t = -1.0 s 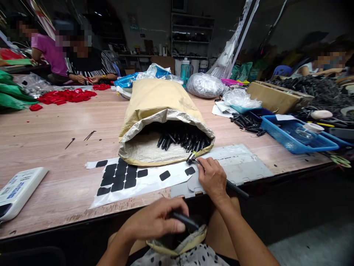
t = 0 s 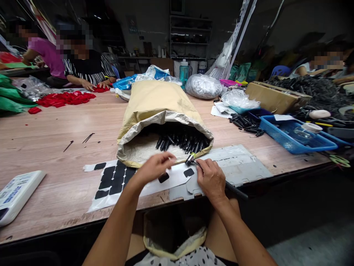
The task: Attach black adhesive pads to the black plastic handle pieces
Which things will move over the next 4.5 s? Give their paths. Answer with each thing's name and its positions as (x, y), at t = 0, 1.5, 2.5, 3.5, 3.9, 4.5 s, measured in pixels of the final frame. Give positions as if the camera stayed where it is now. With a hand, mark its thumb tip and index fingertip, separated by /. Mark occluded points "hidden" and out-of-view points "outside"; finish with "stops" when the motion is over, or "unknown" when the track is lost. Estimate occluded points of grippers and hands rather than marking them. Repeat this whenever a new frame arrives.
small hammer with black grip: (190, 160) (183, 166) (190, 160) stops
left hand: (176, 160)/(177, 162) (174, 178)/(174, 174) (174, 178)/(173, 175) unknown
right hand: (199, 166)/(197, 161) (192, 177)/(186, 168) (200, 165)/(197, 160) stops

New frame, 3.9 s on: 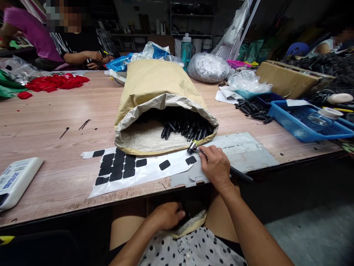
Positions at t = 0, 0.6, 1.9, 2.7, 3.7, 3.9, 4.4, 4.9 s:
small hammer with black grip: (192, 148) (192, 147) (178, 150) (193, 144) stops
black plastic handle piece: (164, 132) (164, 131) (173, 158) (177, 158) hidden hidden hidden hidden
left hand: (188, 214)/(185, 216) (164, 134)/(162, 135) (177, 160)/(176, 159) (176, 161)/(176, 157) (187, 206)/(181, 221) unknown
right hand: (202, 153)/(200, 148) (203, 153)/(200, 148) (188, 161)/(181, 153) (203, 150)/(199, 145) stops

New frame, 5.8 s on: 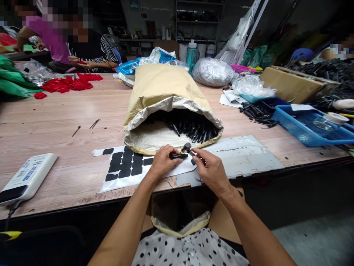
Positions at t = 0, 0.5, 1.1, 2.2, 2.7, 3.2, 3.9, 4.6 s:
small hammer with black grip: (187, 148) (184, 148) (194, 145) (195, 146) (194, 145) (194, 146) (194, 143) (188, 145)
black plastic handle piece: hidden hidden hidden (177, 129) (177, 129) (175, 130) (178, 155) (179, 155)
left hand: (181, 160)/(179, 155) (181, 160)/(179, 156) (181, 159)/(179, 156) (191, 202)/(188, 202) (198, 175)/(198, 176) (179, 131)/(174, 134) (181, 159)/(181, 155) (181, 159)/(180, 155)
right hand: (197, 155)/(192, 149) (194, 158)/(187, 149) (204, 151)/(200, 146) (204, 152)/(201, 147) (204, 152)/(200, 147) (204, 153)/(200, 147) (204, 152)/(198, 144) (199, 157)/(191, 148)

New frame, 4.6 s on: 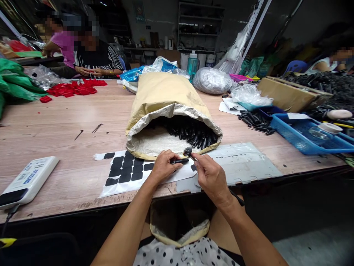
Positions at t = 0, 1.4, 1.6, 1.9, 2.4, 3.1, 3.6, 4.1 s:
small hammer with black grip: (188, 151) (196, 151) (196, 151) (197, 151) (196, 151) (196, 151) (186, 151) (183, 153)
black plastic handle piece: (179, 160) (193, 229) hidden hidden hidden hidden hidden hidden
left hand: (182, 164)/(181, 161) (193, 239)/(193, 231) (185, 213)/(187, 209) (201, 232)/(201, 229) (186, 131)/(181, 133) (180, 163)/(178, 160) stops
right hand: (199, 163)/(192, 154) (205, 158)/(202, 152) (205, 158)/(202, 152) (206, 158)/(202, 152) (205, 158)/(202, 152) (206, 158)/(202, 152) (195, 162)/(189, 153) (195, 163)/(187, 154)

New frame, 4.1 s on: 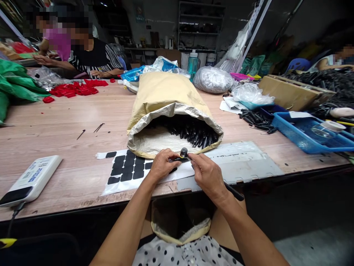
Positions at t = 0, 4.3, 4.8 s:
small hammer with black grip: (184, 152) (199, 153) (199, 153)
right hand: (195, 162)/(187, 153) (209, 158)/(206, 153) (209, 159)/(206, 153)

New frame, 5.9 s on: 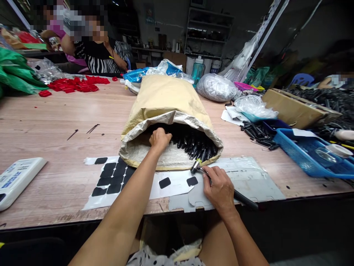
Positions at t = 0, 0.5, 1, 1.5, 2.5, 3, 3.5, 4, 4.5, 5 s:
small hammer with black grip: (195, 167) (196, 166) (185, 166) (176, 167) (193, 166) stops
black plastic handle piece: hidden (175, 171) (175, 172) (172, 172) (175, 172) (189, 253) hidden hidden hidden hidden
black plastic handle piece: hidden hidden hidden hidden hidden hidden hidden hidden (171, 147) (177, 172)
left hand: (171, 136)/(167, 135) (177, 176)/(177, 171) (177, 176)/(176, 171) (177, 176)/(174, 173) (175, 175)/(175, 171) (187, 263)/(188, 252) unknown
right hand: (207, 174)/(203, 168) (207, 174)/(203, 168) (196, 176)/(191, 167) (190, 178)/(182, 168) (204, 175)/(201, 168) stops

